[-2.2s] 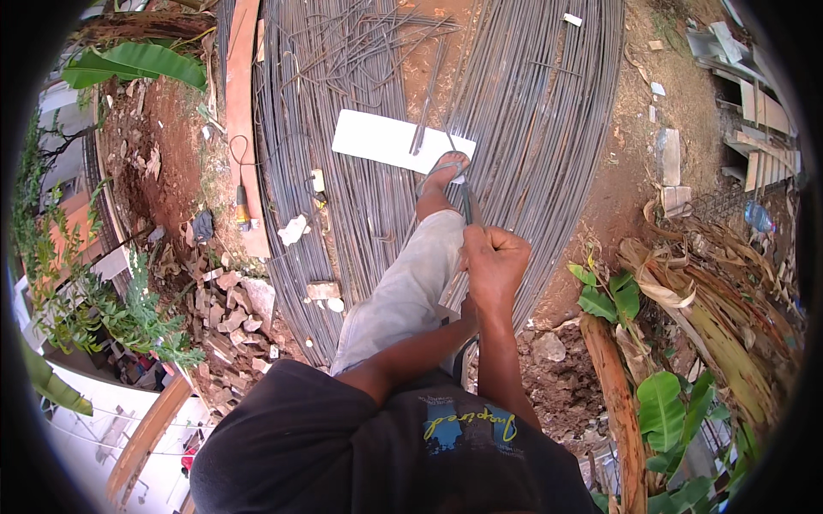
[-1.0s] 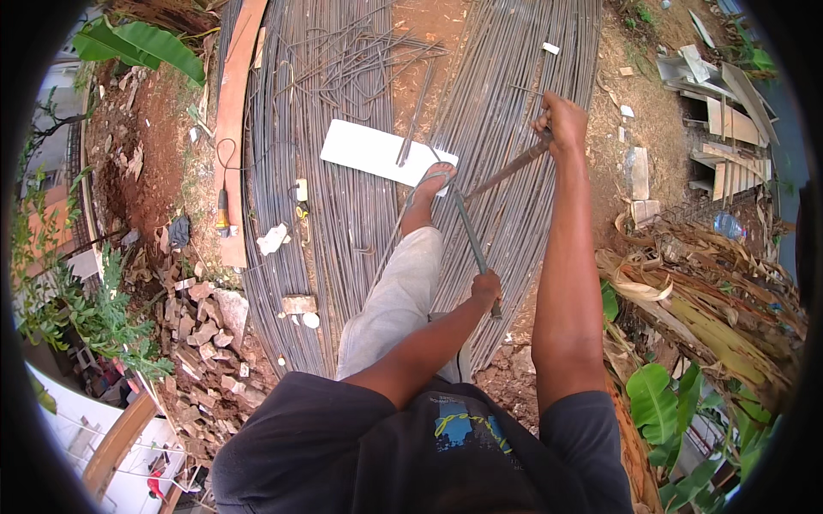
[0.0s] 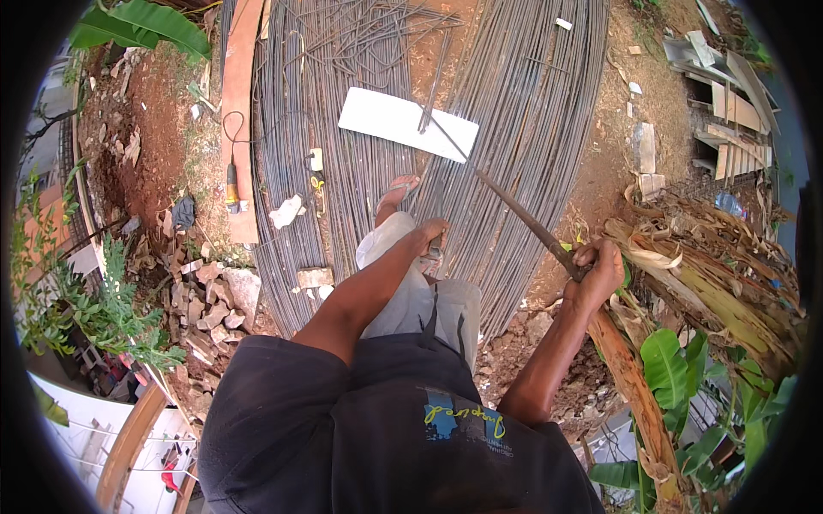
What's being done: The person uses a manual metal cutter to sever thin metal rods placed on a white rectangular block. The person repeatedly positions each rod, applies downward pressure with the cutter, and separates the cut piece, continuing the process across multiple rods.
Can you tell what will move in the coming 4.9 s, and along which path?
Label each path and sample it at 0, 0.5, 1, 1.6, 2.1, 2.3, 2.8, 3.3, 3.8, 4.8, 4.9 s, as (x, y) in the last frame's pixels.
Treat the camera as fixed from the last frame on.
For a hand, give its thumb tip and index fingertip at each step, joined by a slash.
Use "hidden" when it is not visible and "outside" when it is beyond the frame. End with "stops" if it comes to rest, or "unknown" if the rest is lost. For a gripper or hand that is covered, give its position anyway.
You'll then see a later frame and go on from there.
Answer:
gray metal pipe tool: (437, 239) (439, 242) (436, 272) (432, 279) (437, 249) (438, 234) (447, 236) (440, 232) (444, 230) (429, 253) (428, 256)
rusty metal lever bar: (530, 224) (522, 257) (457, 272) (439, 275) (453, 250) (455, 236) (459, 232) (454, 231) (457, 230) (444, 257) (442, 260)
thin steel rod: (445, 134) (445, 134) (445, 134) (445, 134) (445, 134) (438, 124) (458, 95) (386, 24) hidden hidden hidden
thin steel rod: hidden hidden hidden hidden hidden hidden hidden hidden (438, 89) (466, 136) (455, 142)
left hand: (450, 225)/(450, 232) (461, 241)/(452, 262) (443, 296)/(439, 303) (428, 322)/(415, 291) (440, 159)/(433, 165) (444, 147)/(437, 152) (453, 126)/(447, 128) (386, 56)/(372, 50) (422, 109)/(414, 111) (414, 99)/(417, 99) (418, 94)/(420, 95)
right hand: (602, 240)/(599, 254) (588, 345)/(572, 368) (460, 310)/(453, 319) (420, 285)/(412, 287) (443, 269)/(436, 274) (449, 258)/(441, 262) (451, 251)/(442, 259) (445, 247)/(435, 255) (454, 250)/(444, 256) (428, 276)/(420, 282) (427, 279)/(418, 284)

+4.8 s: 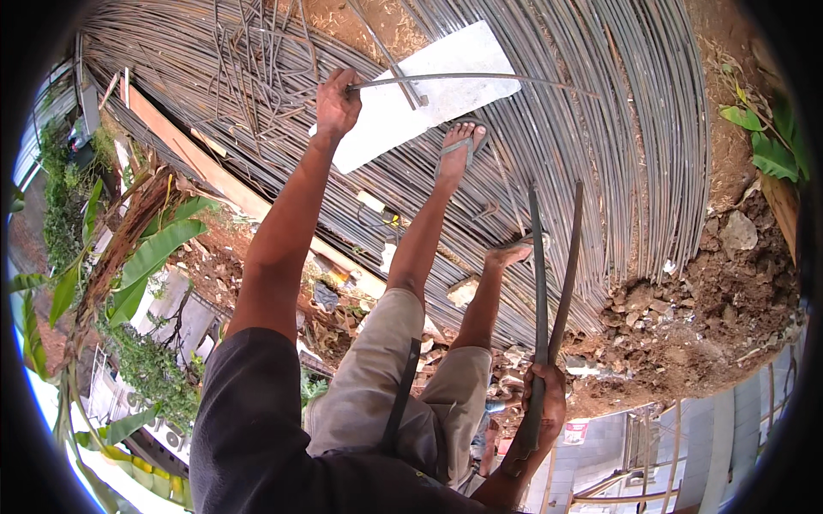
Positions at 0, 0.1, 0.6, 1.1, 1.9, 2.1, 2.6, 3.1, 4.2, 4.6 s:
gray metal pipe tool: (540, 308) (542, 311) (542, 312) (541, 321) (539, 324) (542, 328) (494, 310) (434, 259) (525, 300) (531, 302)
rusty metal lever bar: (566, 302) (566, 305) (565, 307) (561, 314) (560, 318) (561, 322) (549, 345) (564, 345) (538, 298) (539, 293)
thin steel rod: (469, 76) (463, 95) (451, 74) (472, 83) (447, 65) (466, 79) (444, 54) stops
left hand: (356, 89)/(359, 85) (351, 80)/(355, 77) (484, 121)/(473, 125) (484, 143)/(477, 135) (489, 108)/(481, 113) (512, 177)/(512, 167) (536, 287)/(537, 286) (494, 250)/(501, 256) (545, 268)/(542, 269) (554, 267)/(558, 267)
right hand: (541, 364)/(535, 366) (542, 365)/(536, 366) (542, 373)/(538, 367) (536, 374)/(533, 370) (529, 377)/(528, 373) (534, 371)/(528, 372) (543, 353)/(533, 349) (557, 355)/(546, 353) (538, 363)/(535, 364) (546, 355)/(542, 356)

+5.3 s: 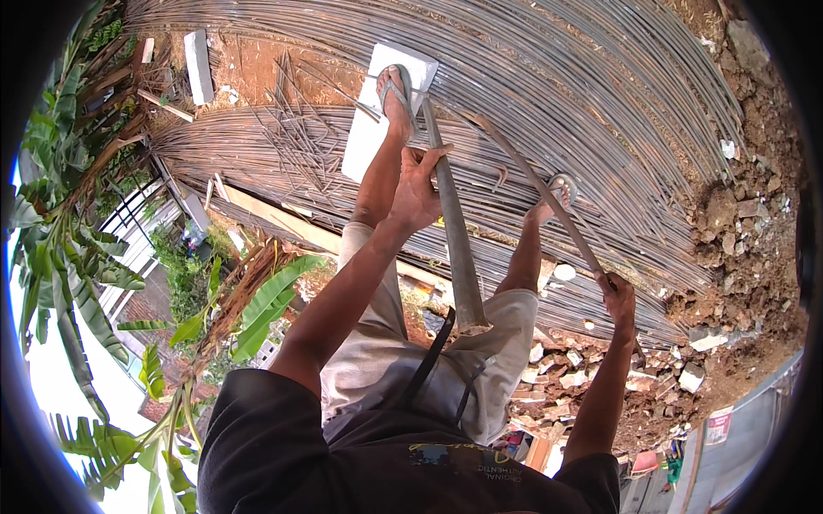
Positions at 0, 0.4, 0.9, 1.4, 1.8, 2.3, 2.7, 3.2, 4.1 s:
gray metal pipe tool: (451, 212) (438, 224) (432, 218) (436, 211) (431, 211) (443, 200) (455, 198) (449, 194) (441, 188)
rusty metal lever bar: (563, 216) (565, 190) (558, 174) (547, 166) (545, 178) (508, 201) (530, 221) (506, 246) (322, 222)
left hand: (446, 182)/(450, 148) (450, 175)/(433, 159) (440, 187)/(449, 195) (455, 231)/(452, 243) (452, 245)/(445, 253) (476, 239)/(471, 239) (481, 205)/(484, 216) (479, 207)/(483, 216) (472, 225)/(472, 224)
right hand: (599, 277)/(602, 284) (607, 232)/(617, 240) (594, 201)/(605, 209) (589, 197)/(602, 208) (582, 218)/(600, 229) (526, 288)/(557, 287) (585, 315)/(585, 313) (566, 342)/(552, 345) (352, 344)/(346, 350)

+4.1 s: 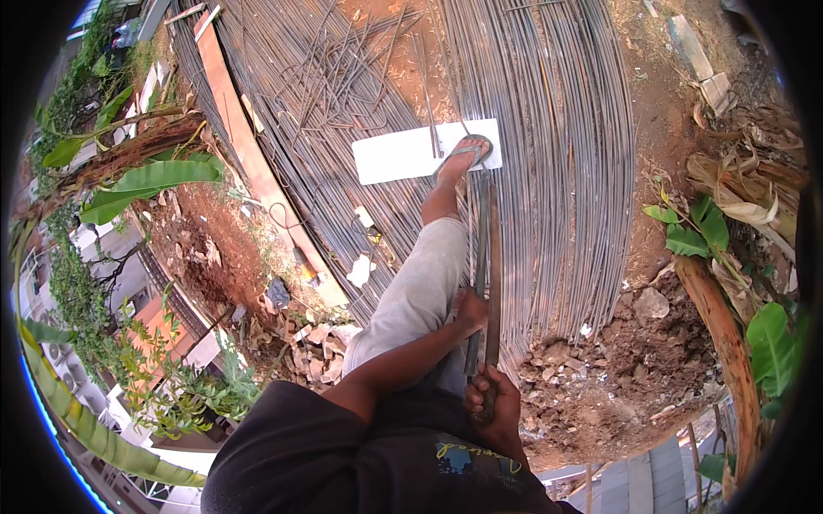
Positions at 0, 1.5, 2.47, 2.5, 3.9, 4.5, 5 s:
gray metal pipe tool: (480, 270) (505, 267) (518, 264) (517, 263) (506, 307) (480, 298) (448, 307)
rusty metal lever bar: (495, 289) (484, 217) (430, 268) (425, 262) (504, 331) (496, 289) (482, 280)
thin steel rod: (463, 126) (463, 126) (463, 126) (463, 126) (463, 126) (463, 126) (477, 137)
left hand: (489, 306)/(481, 301) (518, 301)/(504, 296) (533, 291)/(518, 283) (531, 292)/(517, 285) (522, 320)/(524, 323) (482, 329)/(474, 332) (503, 162)/(491, 165)
right hand: (492, 368)/(483, 369) (458, 265)/(453, 275) (431, 219)/(431, 238) (418, 207)/(420, 228) (523, 364)/(518, 364) (474, 316)/(468, 316) (447, 309)/(444, 310)

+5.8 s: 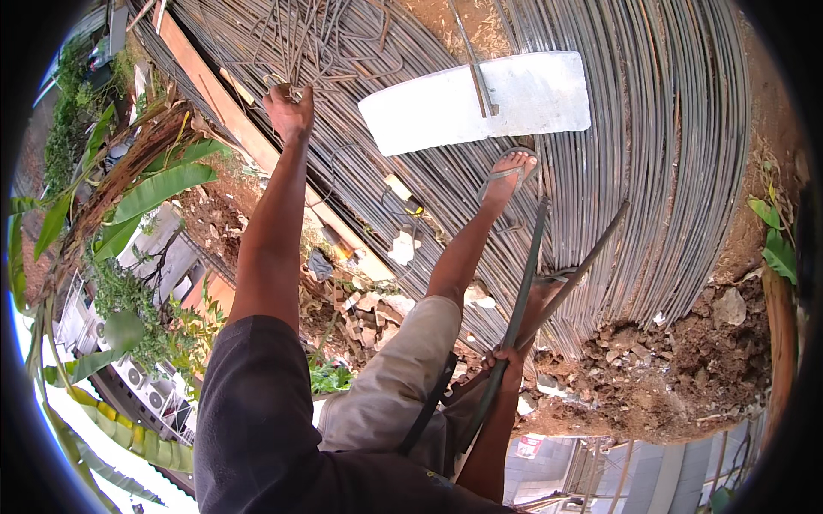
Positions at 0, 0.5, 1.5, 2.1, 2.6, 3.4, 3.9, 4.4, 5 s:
gray metal pipe tool: (517, 319) (514, 317) (522, 340) (512, 336) (476, 289) (507, 298) (538, 304) (570, 344) (572, 346)
rusty metal lever bar: (553, 305) (551, 307) (560, 322) (563, 325) (557, 325) (560, 333) (577, 326) (545, 323) (551, 324)
thin steel rod: (472, 58) (464, 53) (548, 116) (548, 83) stops
left hand: (318, 86)/(296, 89) (473, 88)/(463, 84) (547, 169)/(543, 163) (544, 316)/(550, 308) (549, 278)/(534, 279) (559, 292)/(558, 288) (585, 291)/(586, 291) (602, 322)/(600, 318) (605, 325)/(601, 324)
right hand: (503, 350)/(502, 351) (499, 357)/(499, 351) (515, 361)/(509, 364) (535, 349)/(520, 349) (526, 347)/(514, 346) (531, 358)/(522, 357) (538, 380)/(526, 384) (529, 390)/(518, 393) (532, 389)/(523, 391)

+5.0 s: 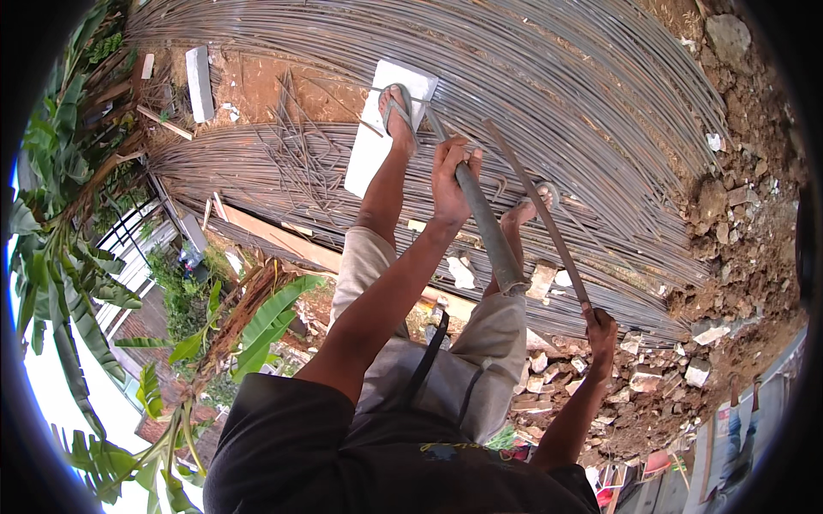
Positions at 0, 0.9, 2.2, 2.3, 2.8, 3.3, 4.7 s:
gray metal pipe tool: (473, 195) (449, 217) (442, 210) (435, 209) (439, 203) (477, 174) (446, 198)
rusty metal lever bar: (550, 225) (567, 190) (539, 171) (537, 179) (521, 201) hidden (431, 214)
left hand: (482, 154)/(470, 157) (460, 180)/(446, 164) (452, 190)/(459, 204) (448, 186)/(451, 203) (452, 207)/(453, 222) (500, 177)/(498, 185) (485, 232)/(490, 242)
right hand: (587, 306)/(588, 319) (611, 231)/(623, 239) (590, 206)/(603, 219) (585, 218)/(599, 230) (554, 258)/(580, 284) (562, 298)/(573, 294) (517, 344)/(505, 329)

